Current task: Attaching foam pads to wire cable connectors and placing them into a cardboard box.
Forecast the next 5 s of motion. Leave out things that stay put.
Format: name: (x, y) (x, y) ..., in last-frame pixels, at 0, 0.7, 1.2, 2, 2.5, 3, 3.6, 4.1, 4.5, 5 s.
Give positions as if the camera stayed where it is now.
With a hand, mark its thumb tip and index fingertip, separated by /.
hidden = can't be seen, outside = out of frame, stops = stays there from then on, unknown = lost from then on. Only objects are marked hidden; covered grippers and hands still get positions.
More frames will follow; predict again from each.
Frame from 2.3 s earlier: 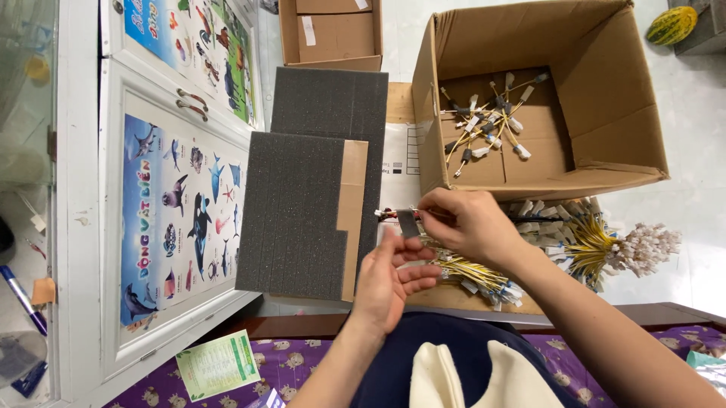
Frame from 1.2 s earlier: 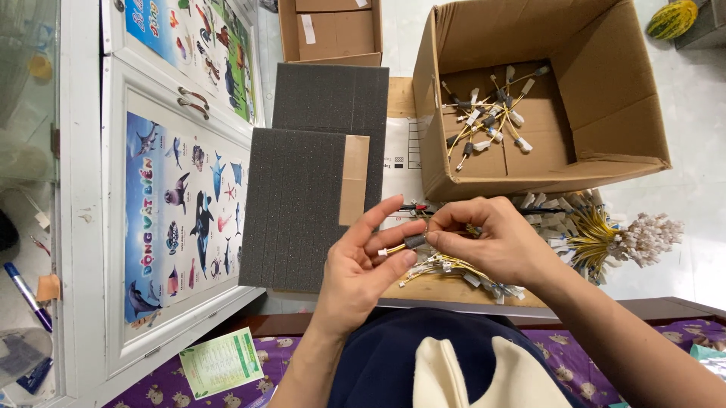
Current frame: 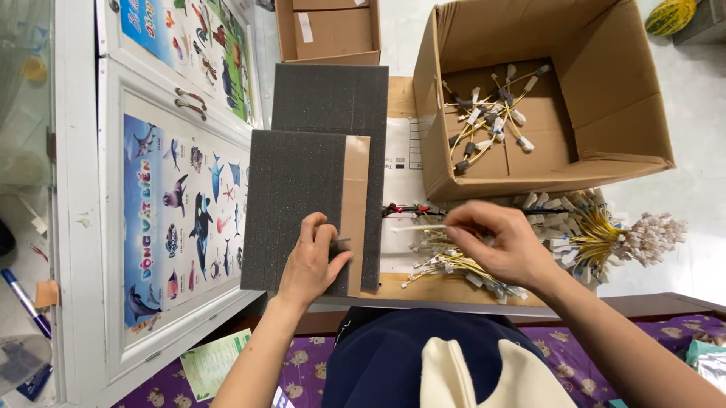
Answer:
yellow wire cable with white connectors: (440, 228) (411, 210) (417, 214) (415, 212) (416, 231) (406, 240) (423, 232) hidden hidden hidden
small gray foam pad: (340, 245) (371, 237) (394, 233) (403, 223) (403, 220) (398, 235) (420, 233) hidden hidden hidden
left hand: (348, 253)/(332, 236) (366, 246)/(357, 227) (386, 242)/(384, 235) (402, 213)/(401, 219) (345, 207)/(414, 216) (380, 228)/(393, 201) (408, 251)/(385, 192) (323, 169)/(321, 147) (332, 166)/(339, 136) (338, 163)/(347, 138)
right hand: (449, 235)/(447, 228) (420, 216)/(419, 209) (419, 220)/(415, 202) (421, 220)/(416, 203) (429, 229)/(425, 218) (431, 242)/(422, 231) (441, 221)/(441, 222) (463, 238)/(465, 235) (476, 245)/(479, 249) (424, 220)/(417, 207)

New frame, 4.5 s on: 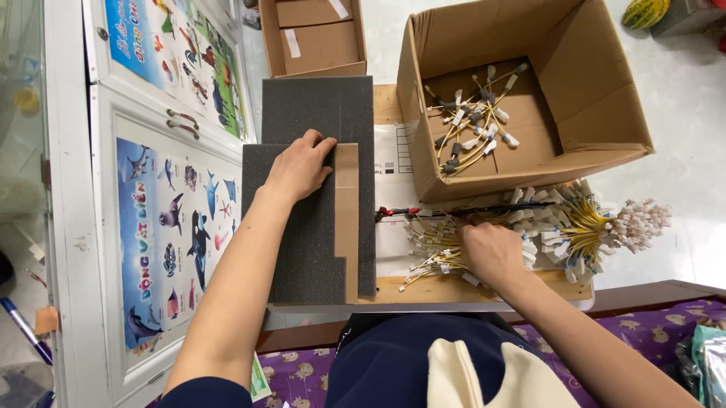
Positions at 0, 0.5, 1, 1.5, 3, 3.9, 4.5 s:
yellow wire cable with white connectors: hidden (405, 210) (409, 210) (406, 213) (409, 212) (404, 221) (402, 238)
small gray foam pad: hidden hidden (332, 154) (329, 156) (402, 221) (397, 220) (398, 239)
left hand: (326, 171)/(331, 141) (331, 168)/(339, 143) (329, 170)/(328, 147) (329, 171)/(324, 155) (403, 230)/(400, 236) (353, 214)/(409, 233) (393, 236)/(391, 204)
right hand: (471, 242)/(474, 246) (416, 219)/(408, 207) (411, 221)/(410, 208) (411, 224)/(407, 207) (414, 219)/(411, 208) (421, 220)/(418, 207) (425, 244)/(419, 231)

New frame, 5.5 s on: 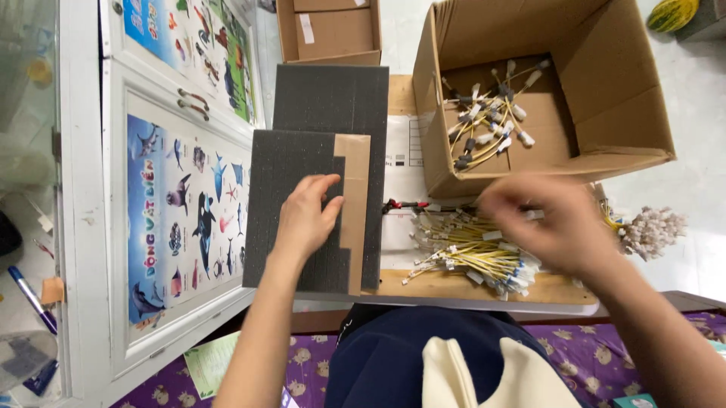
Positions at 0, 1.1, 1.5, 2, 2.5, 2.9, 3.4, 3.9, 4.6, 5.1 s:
yellow wire cable with white connectors: hidden (398, 206) (415, 208) (417, 209) (418, 210) (415, 233) (415, 237) (417, 247) (509, 153) (521, 123)
yellow wire cable with white connectors: hidden hidden hidden hidden hidden hidden hidden hidden (426, 217) (409, 211)
small gray foam pad: (339, 168) (350, 174) (396, 231) (408, 221) (411, 212) (411, 232) (407, 238) (415, 246) (498, 147) hidden
left hand: (340, 197)/(333, 174) (346, 183)/(339, 179) (381, 234)/(385, 226) (400, 231)/(402, 225) (399, 217)/(396, 223) (349, 202)/(417, 216) (368, 207)/(397, 203) (412, 252)/(384, 177) (397, 235)/(403, 243) (386, 223)/(387, 226)
right hand: (491, 208)/(485, 193) (397, 215)/(398, 207) (420, 216)/(416, 202) (423, 217)/(418, 205) (427, 219)/(425, 207) (433, 236)/(426, 224) (433, 246)/(426, 233) (429, 246)/(431, 244) (525, 157)/(518, 155) (422, 222)/(415, 210)

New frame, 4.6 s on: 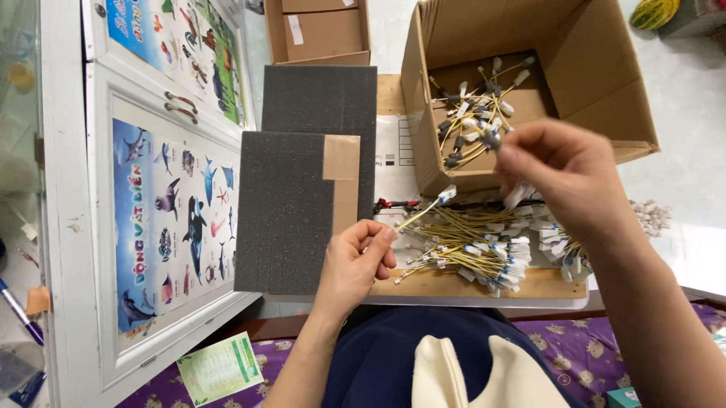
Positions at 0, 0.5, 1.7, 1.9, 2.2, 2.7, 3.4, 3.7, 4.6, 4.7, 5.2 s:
yellow wire cable with white connectors: (501, 147) (514, 117) stops
yellow wire cable with white connectors: (420, 213) (403, 207) (417, 203) (415, 203) (413, 205) (411, 206) (409, 210) (409, 228) (416, 230) (445, 181) hidden
small gray foam pad: hidden hidden (347, 209) (391, 224) (402, 216) (401, 214) (398, 205) (405, 229) (412, 229) (436, 178) hidden
left hand: (391, 231)/(397, 240) (379, 219)/(381, 223) (344, 212)/(333, 205) (378, 230)/(375, 222) (395, 226)/(393, 223) (396, 221)/(392, 222) (351, 208)/(408, 218) (400, 229)/(408, 211) (414, 238)/(408, 191) (401, 232)/(393, 200) (396, 242)/(388, 236)
right hand: (516, 151)/(509, 148) (416, 218)/(409, 206) (420, 212)/(414, 199) (419, 211)/(414, 199) (418, 213)/(413, 200) (416, 214)/(411, 201) (420, 212)/(418, 205) (423, 226)/(419, 217) (434, 222)/(433, 229) (458, 183)/(454, 181) (425, 239)/(409, 223)

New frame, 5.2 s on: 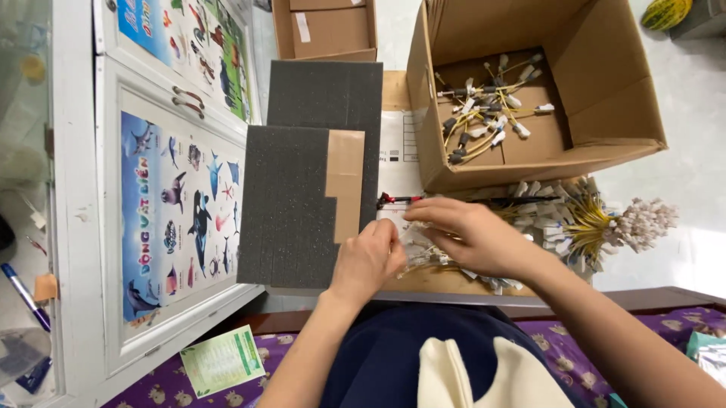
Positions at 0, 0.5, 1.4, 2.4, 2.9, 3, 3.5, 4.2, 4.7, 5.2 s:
yellow wire cable with white connectors: (408, 223) (401, 202) (412, 202) (415, 205) (413, 223) (417, 226) (409, 237) (426, 223) hidden hidden
small gray foam pad: hidden hidden (345, 209) (407, 210) (402, 225) (412, 231) (399, 231) (419, 223) hidden hidden
left hand: (398, 241)/(390, 235) (376, 197)/(377, 192) (349, 223)/(333, 209) (403, 206)/(397, 212) (358, 204)/(413, 211) (390, 221)/(415, 213) (367, 208)/(386, 183) (414, 235)/(403, 178) (341, 263)/(343, 229) (351, 264)/(339, 248)
right hand: (426, 238)/(411, 221) (405, 211)/(399, 200) (417, 208)/(413, 198) (423, 212)/(415, 198) (428, 229)/(422, 216) (429, 227)/(427, 215) (427, 242)/(420, 230) (447, 215)/(442, 219) (435, 248)/(430, 233) (426, 230)/(423, 218)

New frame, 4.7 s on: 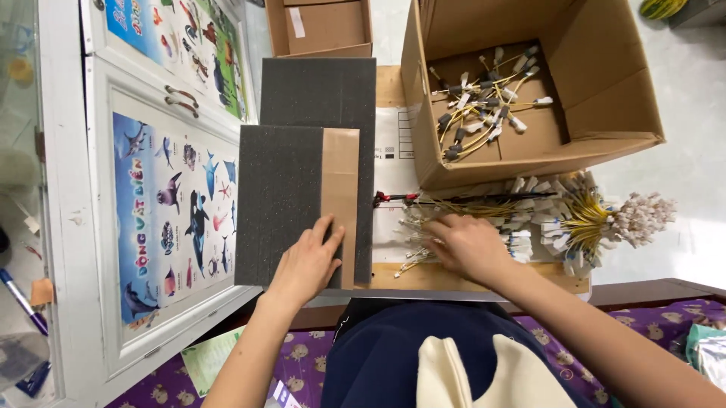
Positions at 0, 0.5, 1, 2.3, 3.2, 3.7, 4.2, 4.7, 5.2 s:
yellow wire cable with white connectors: hidden (423, 218) (399, 200) (398, 214) (398, 231) (474, 100) hidden hidden hidden
small gray foam pad: hidden (330, 227) (366, 232) (388, 200) (396, 231) (462, 95) hidden hidden hidden
left hand: (336, 264)/(337, 230) (347, 265)/(334, 249) (359, 237)/(349, 225) (338, 201)/(403, 208) (400, 245)/(378, 175) (348, 225)/(338, 192) (342, 295)/(338, 281) (353, 302)/(344, 285) (349, 264)/(343, 253)
right hand: (431, 247)/(425, 232) (420, 229)/(417, 218) (403, 206)/(404, 198) (416, 211)/(413, 201) (412, 223)/(417, 230) (477, 139)/(480, 120) (450, 241)/(449, 232) (406, 207)/(395, 199) (415, 206)/(415, 197)

